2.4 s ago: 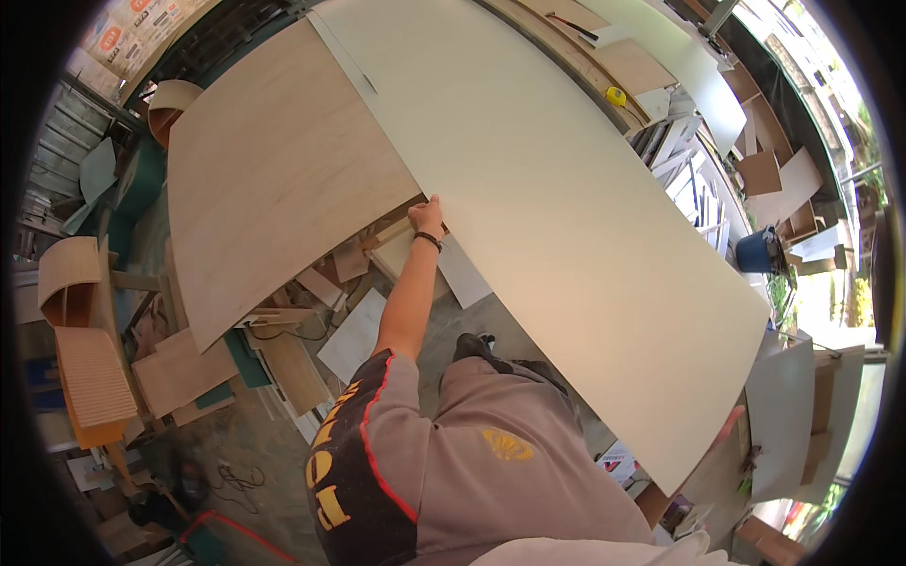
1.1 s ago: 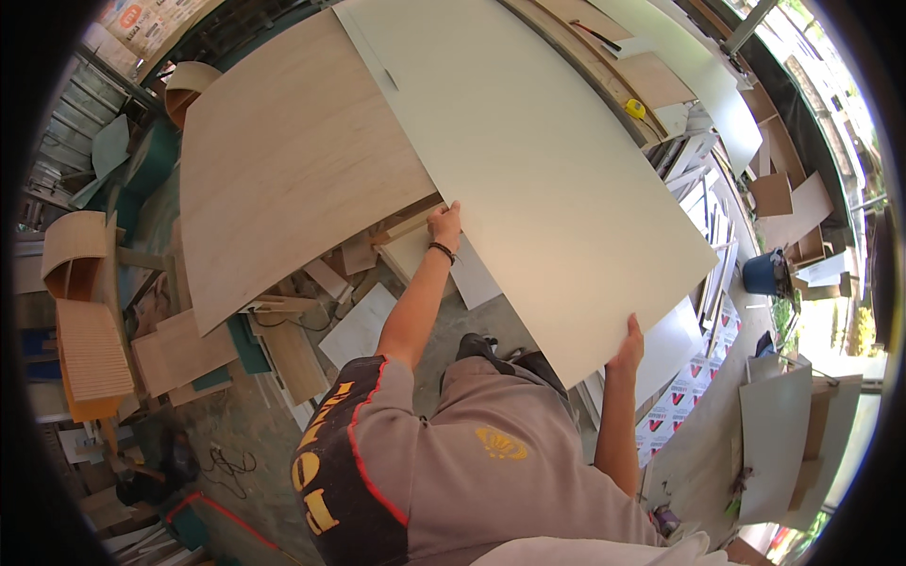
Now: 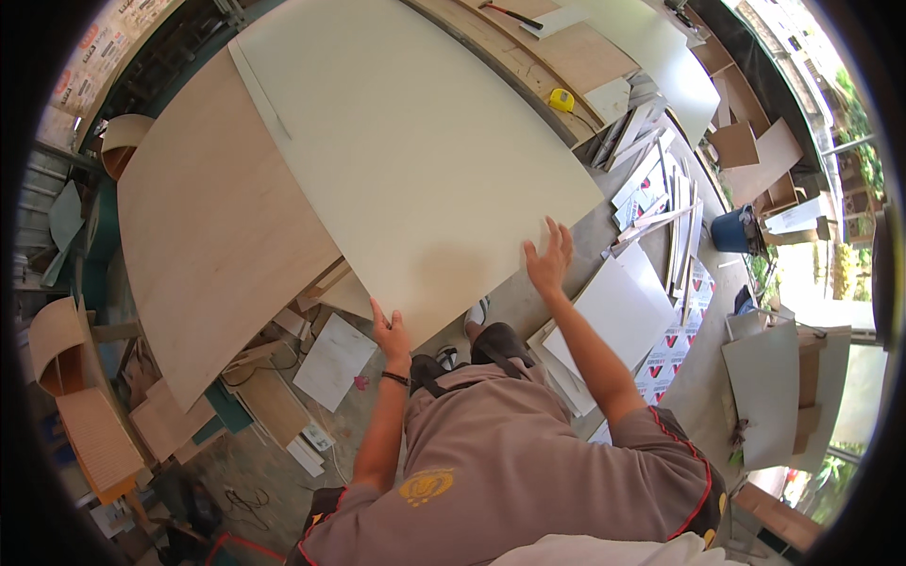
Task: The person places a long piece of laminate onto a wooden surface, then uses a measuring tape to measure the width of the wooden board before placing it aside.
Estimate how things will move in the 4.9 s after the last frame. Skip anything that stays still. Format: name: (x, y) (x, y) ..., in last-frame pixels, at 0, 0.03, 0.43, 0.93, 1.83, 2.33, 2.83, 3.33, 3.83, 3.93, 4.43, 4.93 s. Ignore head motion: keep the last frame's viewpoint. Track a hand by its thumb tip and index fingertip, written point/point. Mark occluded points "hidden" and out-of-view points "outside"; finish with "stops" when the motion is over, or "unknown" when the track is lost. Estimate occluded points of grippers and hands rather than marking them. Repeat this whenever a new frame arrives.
long cream laminate sheet: (411, 141) (413, 140) (387, 107) (358, 81) (336, 79) (328, 64) (321, 51) (315, 40) (309, 33) (309, 31) outside (189, 62)
left hand: (396, 314)/(371, 299) (395, 311)/(370, 296) (372, 280)/(345, 270) (401, 217)/(373, 200) (323, 227)/(311, 209) (349, 196)/(341, 178) (390, 175)/(375, 163) (408, 163)/(390, 150) (408, 165)/(392, 150) (408, 165)/(391, 149) (406, 163)/(388, 152) (360, 235)/(341, 234)
right hand: (527, 244)/(551, 220) (525, 236)/(546, 209) (497, 171)/(507, 136) (466, 133)/(479, 106) (419, 82)/(432, 62) unknown

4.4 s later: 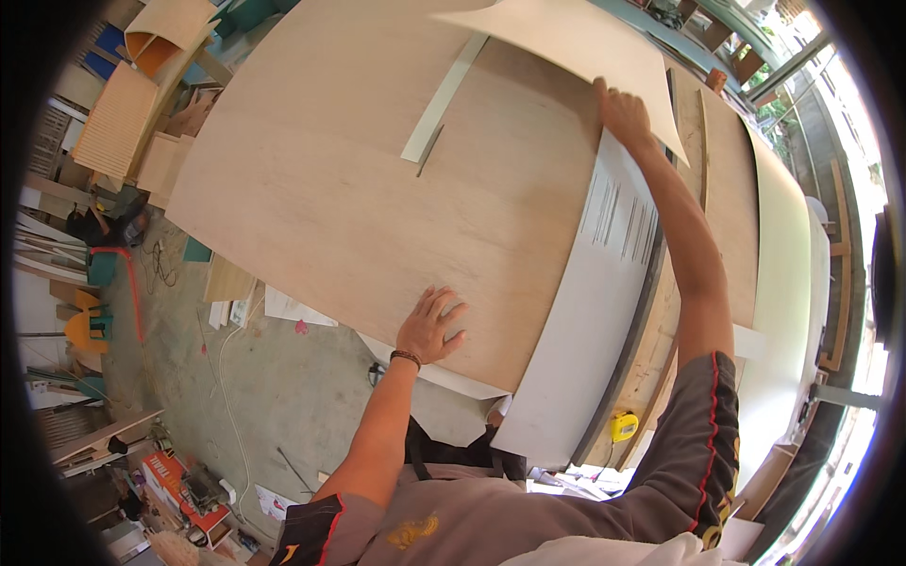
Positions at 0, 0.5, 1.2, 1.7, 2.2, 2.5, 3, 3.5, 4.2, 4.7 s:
long cream laminate sheet: (587, 35) outside outside (274, 8) (234, 98) (208, 151) (177, 210) (187, 247) (231, 237) (215, 249)
left hand: (463, 331)/(464, 305) (360, 339)/(352, 317) (199, 216)/(211, 210) (205, 212)/(216, 210) (112, 191)/(131, 183) (130, 205)/(138, 202) (147, 276)/(157, 274) (159, 336)/(168, 337) (190, 353)/(200, 360) (248, 410)/(251, 403)
right hand: (605, 97)/(605, 90) outside outside (114, 95)/(119, 85) (106, 189)/(106, 187) (118, 254)/(117, 251) (186, 323)/(205, 332) (203, 374)/(219, 376) (251, 421)/(262, 423) (302, 486)/(308, 485)

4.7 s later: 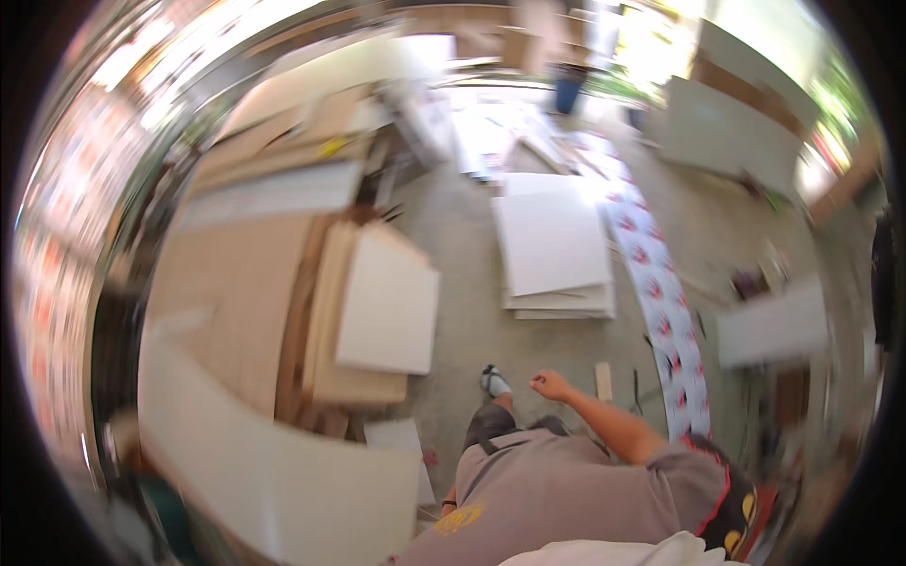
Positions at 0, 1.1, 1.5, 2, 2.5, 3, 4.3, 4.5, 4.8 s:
long cream laminate sheet: (262, 474) hidden hidden (230, 480) stops
wide cream laminate sheet: (333, 71) (333, 71) (333, 71) (333, 71) (333, 71) (333, 90) (315, 77) (310, 70) (319, 46)
left hand: (443, 464)/(452, 469) (435, 202)/(436, 213) (423, 160)/(424, 169) (380, 109)/(384, 114) (321, 105)/(314, 109) (305, 125)/(288, 127) (334, 10)/(330, 2) (347, 2)/outside outside
right hand: (529, 385)/(532, 381) (520, 182)/(523, 185) outside (339, 1)/outside (379, 52)/(377, 51) (427, 78)/(443, 86) (430, 68)/(441, 69) (418, 65)/(427, 61) (364, 74)/(361, 68)

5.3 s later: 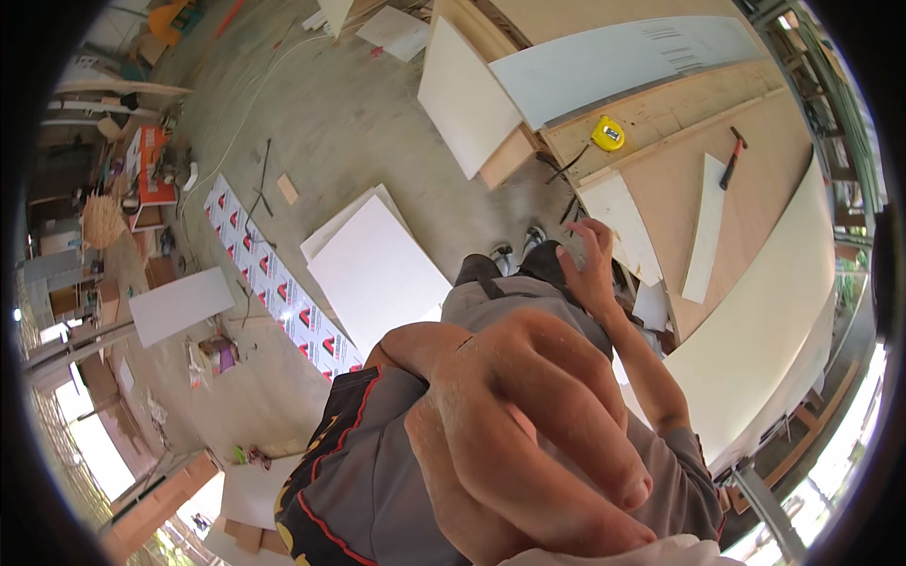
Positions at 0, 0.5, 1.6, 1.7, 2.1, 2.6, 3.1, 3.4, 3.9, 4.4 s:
yellow tape measure: (609, 134) (609, 134) (679, 194) (676, 196) (675, 188) hidden hidden hidden hidden (684, 211)
left hand: (363, 509)/(415, 495) (752, 350)/(751, 377) (495, 349)/(472, 308) (510, 352)/(472, 300) (527, 345)/(506, 286) (523, 377)/(510, 323) (492, 420)/(459, 385) (477, 445)/(439, 420) (466, 456)/(433, 427) (458, 443)/(451, 399)
right hand: (568, 250)/(576, 225) (585, 211)/(589, 194) (673, 180)/(693, 179) (674, 169)/(693, 168) (666, 110)/(682, 103) (588, 128)/(601, 105) (512, 185)/(520, 156) (516, 195)/(525, 167) (565, 199)/(576, 176) (645, 234)/(652, 211)

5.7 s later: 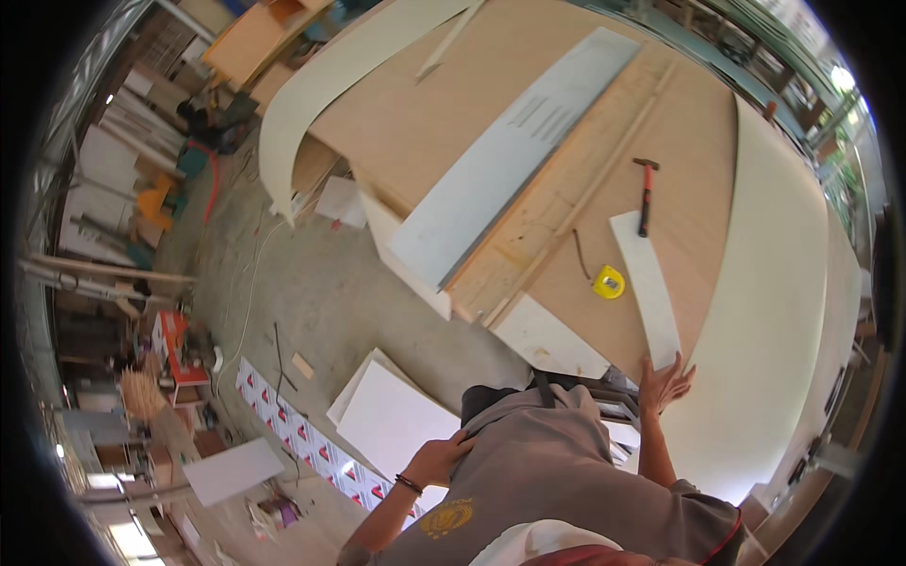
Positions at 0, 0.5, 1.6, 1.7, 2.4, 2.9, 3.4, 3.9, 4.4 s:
wide cream laminate sheet: (764, 304) (764, 304) (768, 351) (765, 355) (766, 387) (777, 409) (771, 464) (730, 400) (730, 400)
short white laminate strip: (648, 287) (669, 306) (679, 272) stops
long pale blue laminate strip: (517, 141) (517, 141) (517, 141) (517, 141) (517, 141) (517, 141) (517, 141) (517, 141) (534, 136)
left hand: (464, 475)/(480, 439) (455, 432)/(492, 398) (568, 280)/(572, 263) (584, 296)/(589, 280) (683, 365)/(667, 366) (733, 383)/(731, 375) (687, 514)/(694, 493) (621, 369)/(613, 374) (434, 209)/(412, 204)
right hand: (657, 364)/(688, 356) (643, 375)/(673, 366) (624, 511)/(614, 519) (623, 502)/(606, 512) (632, 556)/(632, 546) outside outside outside (694, 422)/(698, 421)

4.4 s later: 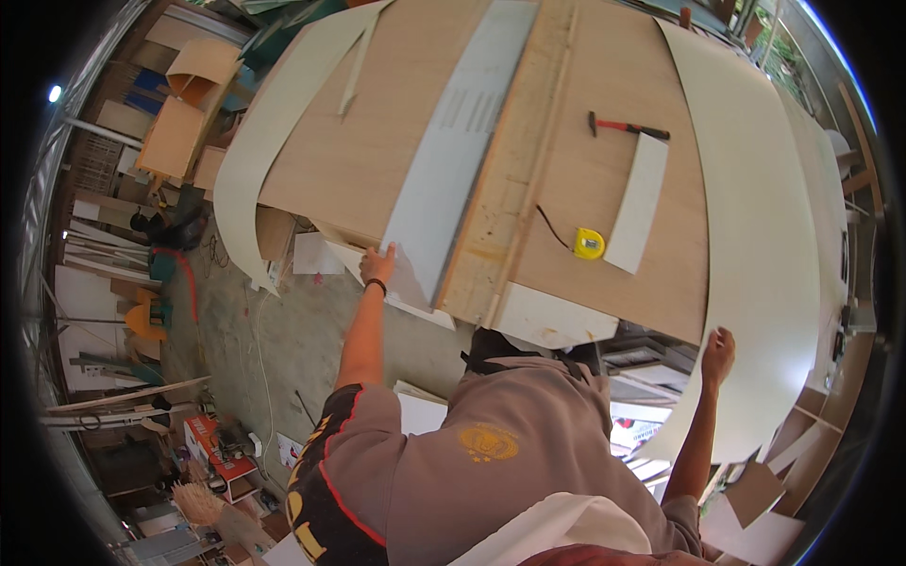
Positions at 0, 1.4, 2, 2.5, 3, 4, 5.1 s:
yellow tape measure: (589, 243) (589, 243) (589, 243) (606, 243) (649, 249) stops
red and black hammer: (627, 127) (627, 127) (627, 127) (627, 127) (634, 126) (585, 235) (576, 227)
long pale blue laminate strip: (457, 134) (422, 128) stops
long wooden T-square guide: (520, 156) (502, 171) (501, 177) (576, 180) (620, 137) (563, 190) (553, 190)
left hand: (393, 244)/(372, 248) (425, 281)/(415, 279) (407, 296)/(396, 289) (488, 326)/(479, 297) (550, 350)/(549, 326) (582, 350)/(575, 329) (582, 350)/(576, 331)
right hand: (716, 333)/(720, 329) (491, 320)/(504, 331) (478, 333)/(491, 342) (593, 263)/(591, 244) (639, 141)/(645, 124) (616, 260)/(609, 237) (614, 259)/(606, 233)

